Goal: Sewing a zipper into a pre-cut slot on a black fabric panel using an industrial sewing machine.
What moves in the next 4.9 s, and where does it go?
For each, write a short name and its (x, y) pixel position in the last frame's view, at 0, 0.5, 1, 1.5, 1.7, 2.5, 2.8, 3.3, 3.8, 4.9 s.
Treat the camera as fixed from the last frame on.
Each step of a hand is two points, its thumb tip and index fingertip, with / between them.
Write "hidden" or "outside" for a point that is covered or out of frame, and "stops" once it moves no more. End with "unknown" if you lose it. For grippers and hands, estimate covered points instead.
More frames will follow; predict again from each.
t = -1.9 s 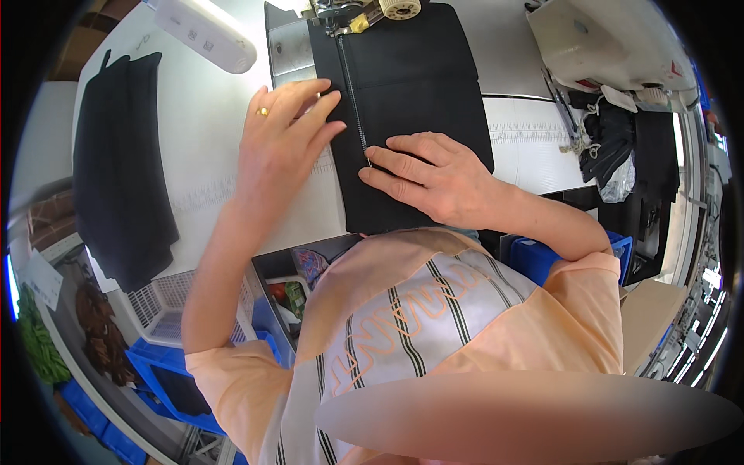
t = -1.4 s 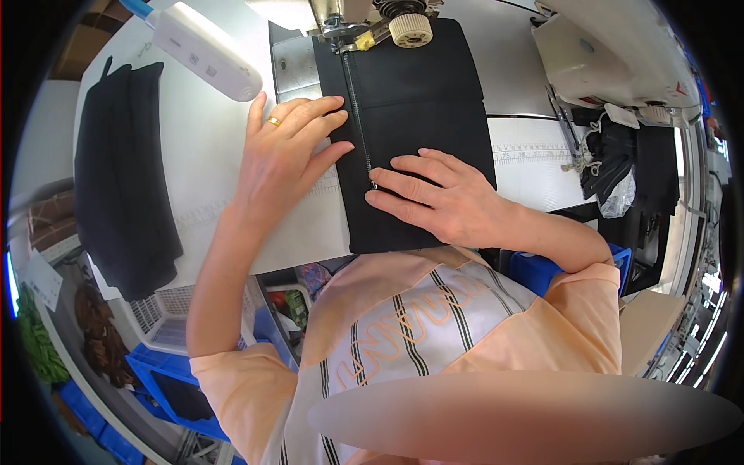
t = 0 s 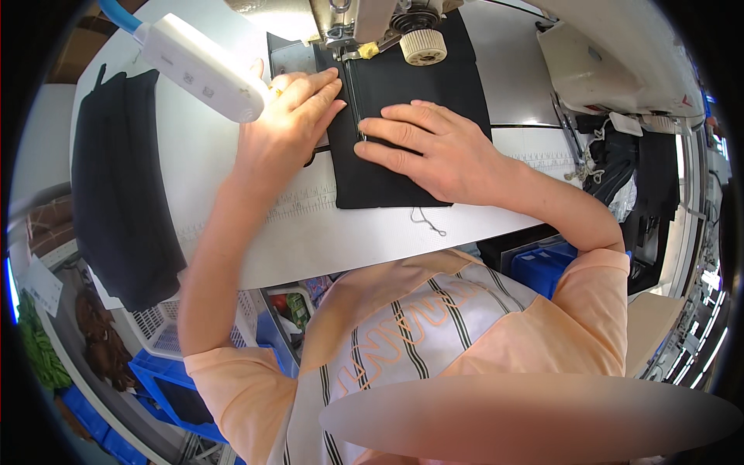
black fabric panel with zipper: (401, 95) (395, 75) (390, 63) (395, 56) (392, 52) (386, 58) (385, 57) (383, 55) (381, 56) (418, 77)
left hand: (336, 106)/(334, 82) (341, 106)/(342, 85) (344, 106)/(338, 83) (345, 113)/(342, 88) (340, 98)/(337, 74) (339, 92)/(338, 71) (340, 94)/(339, 71) (336, 95)/(339, 70) (338, 92)/(337, 71) (309, 93)/(317, 71)
right hand: (399, 161)/(367, 147) (392, 121)/(363, 110) (395, 92)/(381, 78) (376, 108)/(361, 84) (376, 90)/(362, 67) unknown

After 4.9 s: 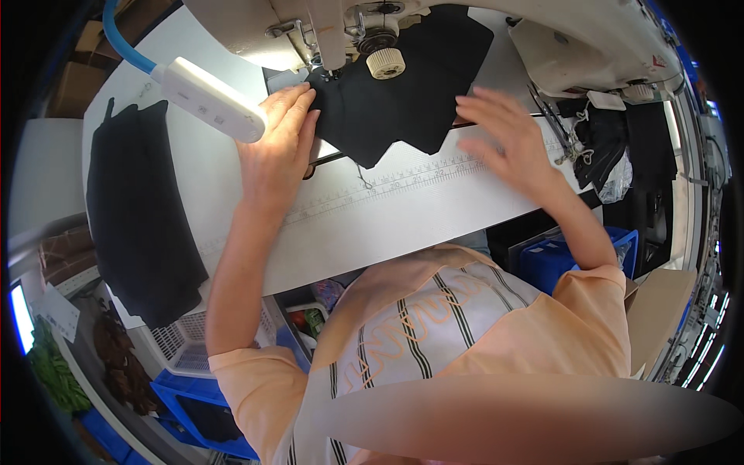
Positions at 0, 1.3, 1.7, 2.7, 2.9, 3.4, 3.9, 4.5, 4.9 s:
black fabric panel with zipper: (401, 88) (405, 118) (402, 120) (407, 110) (409, 110) (407, 108) (403, 107) (404, 111) (406, 119)
left hand: (306, 114)/(311, 94) (354, 140)/(335, 103) (350, 137)/(336, 103) (346, 128)/(337, 94) (347, 127)/(337, 93) (346, 128)/(336, 94) (343, 127)/(335, 91) (344, 127)/(340, 88) (332, 121)/(330, 89)
right hand: (453, 144)/(459, 94) (378, 104)/(355, 91) (384, 104)/(351, 87) unknown

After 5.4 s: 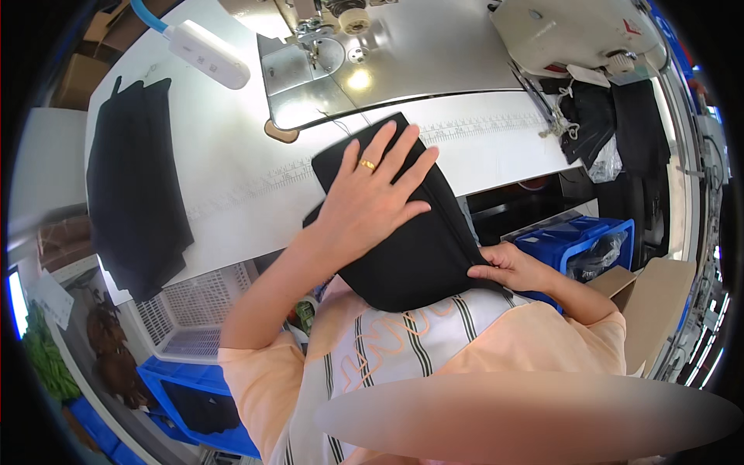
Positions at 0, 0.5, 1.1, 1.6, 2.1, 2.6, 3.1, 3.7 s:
black fabric panel with zipper: (401, 221) (401, 226) (393, 223) (363, 195) (317, 148) (320, 147) (254, 234) (205, 428)
metal thread snips: (531, 93) (494, 83) (403, 73) (499, 59) (499, 59) (499, 59) hidden hidden
left hand: (419, 207)/(435, 153) (410, 233)/(407, 184) (384, 214)/(383, 179) (261, 155)/(254, 156) (221, 142)/(218, 125) (223, 136)/(199, 110) (212, 281)/(200, 270) (215, 447)/(210, 444)
right hand: (467, 271)/(460, 268) (504, 93)/(507, 82) (402, 92)/(399, 70) (429, 176)/(414, 143) (393, 67)/(380, 66) (384, 68)/(371, 66) (409, 41)/(393, 44) (414, 35)/(398, 34)

